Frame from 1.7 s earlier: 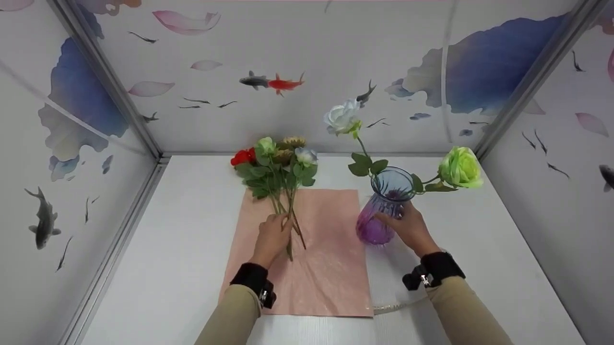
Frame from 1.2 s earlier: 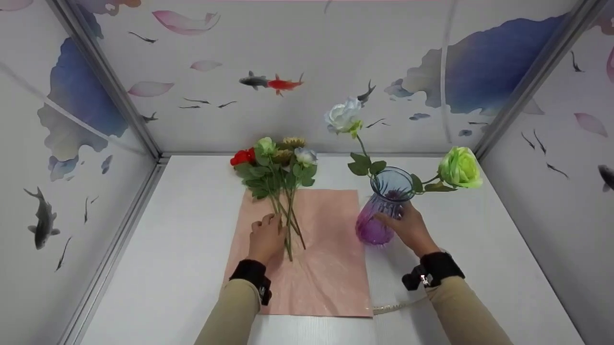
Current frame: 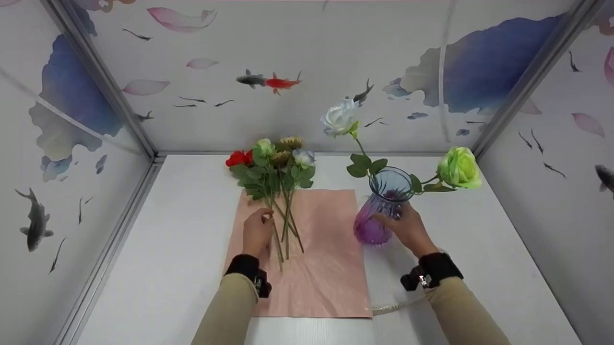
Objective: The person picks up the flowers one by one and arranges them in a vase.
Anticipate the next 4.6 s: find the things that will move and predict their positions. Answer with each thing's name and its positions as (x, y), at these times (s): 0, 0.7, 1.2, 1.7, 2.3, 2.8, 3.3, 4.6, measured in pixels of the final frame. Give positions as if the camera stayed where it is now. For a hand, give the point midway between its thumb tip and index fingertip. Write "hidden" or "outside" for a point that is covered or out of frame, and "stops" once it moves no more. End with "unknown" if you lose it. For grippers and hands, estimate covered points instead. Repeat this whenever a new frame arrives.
light green rose: (270, 184) (292, 171) (285, 154) (302, 134) (300, 119) (345, 116) (389, 116) (426, 110)
left hand: (278, 215) (282, 211) (285, 202) (299, 190) (307, 184) (343, 193) (369, 181) (392, 172)

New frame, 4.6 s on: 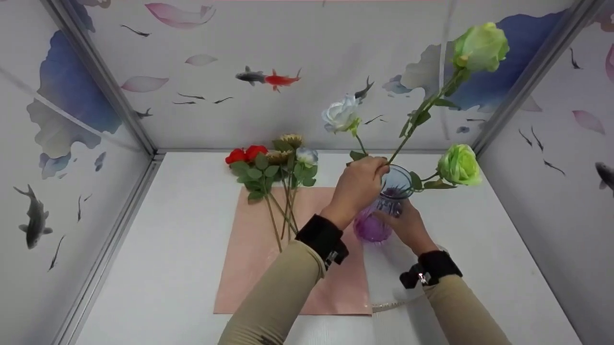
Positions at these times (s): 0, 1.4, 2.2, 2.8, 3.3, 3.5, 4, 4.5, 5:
light green rose: (427, 107) (471, 115) (452, 130) (435, 137) (423, 166) stops
left hand: (392, 169) (418, 166) (406, 182) (395, 189) (393, 190) (394, 192) (360, 191) (296, 197) (281, 201)

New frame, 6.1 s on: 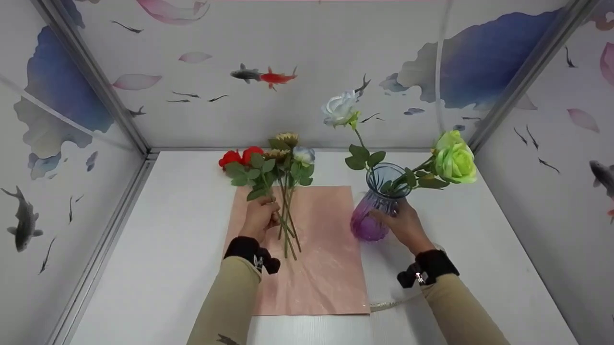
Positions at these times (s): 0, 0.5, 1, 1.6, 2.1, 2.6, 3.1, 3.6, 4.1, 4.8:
red rose: (264, 184) (279, 160) (301, 149) (329, 138) (308, 126) (296, 118) (327, 114) (360, 125) (389, 129) (401, 142)
left hand: (281, 201) (291, 191) (310, 184) (339, 179) (349, 164) (340, 145) (357, 151) (372, 163) (388, 165) (387, 179)

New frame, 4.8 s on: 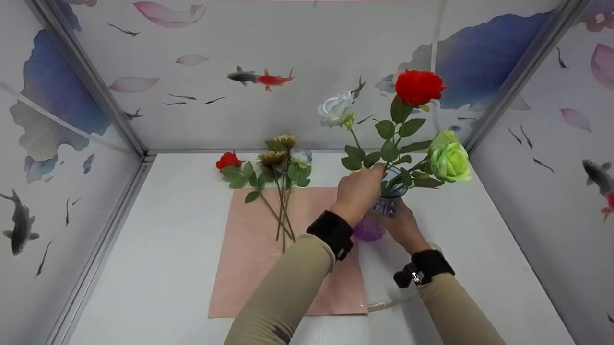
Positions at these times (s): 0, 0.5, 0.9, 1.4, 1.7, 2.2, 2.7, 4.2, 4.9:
red rose: (252, 185) (252, 185) (252, 185) (252, 185) (252, 185) (252, 185) (252, 185) (249, 194) (239, 201)
left hand: (383, 179) (386, 176) (386, 180) (378, 181) (348, 185) (295, 197) (279, 211) (263, 213) (253, 209)

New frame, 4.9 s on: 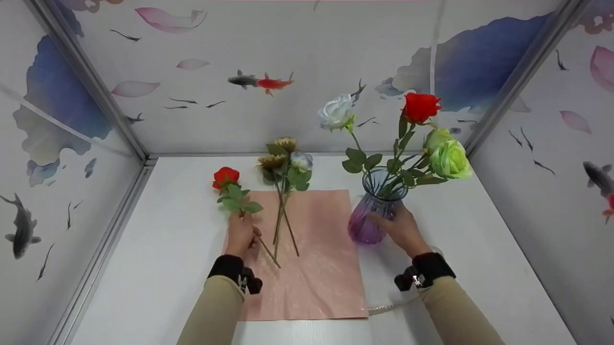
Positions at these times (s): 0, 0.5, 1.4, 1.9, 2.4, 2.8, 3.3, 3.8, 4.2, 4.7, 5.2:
red rose: (239, 204) (236, 200) (250, 175) (268, 159) (295, 145) (327, 137) (361, 141) (381, 144) (383, 143) (378, 150) (378, 152)
left hand: (253, 212) (255, 211) (282, 181) (305, 169) (332, 156) (350, 153) (371, 165) (375, 170) (374, 167) (377, 164) (369, 173)

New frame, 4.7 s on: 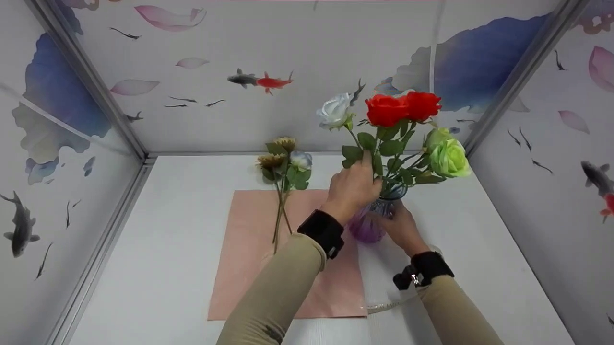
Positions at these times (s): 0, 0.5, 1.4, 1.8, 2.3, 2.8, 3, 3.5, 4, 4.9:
pale blue rose: (290, 185) (290, 185) (290, 185) (290, 185) (290, 185) (290, 185) (289, 185) (289, 188) (286, 193) (290, 202)
left hand: (377, 163) (369, 172) (323, 189) (306, 197) (294, 207) (289, 215) (288, 218) (285, 224) (282, 220) (273, 225)

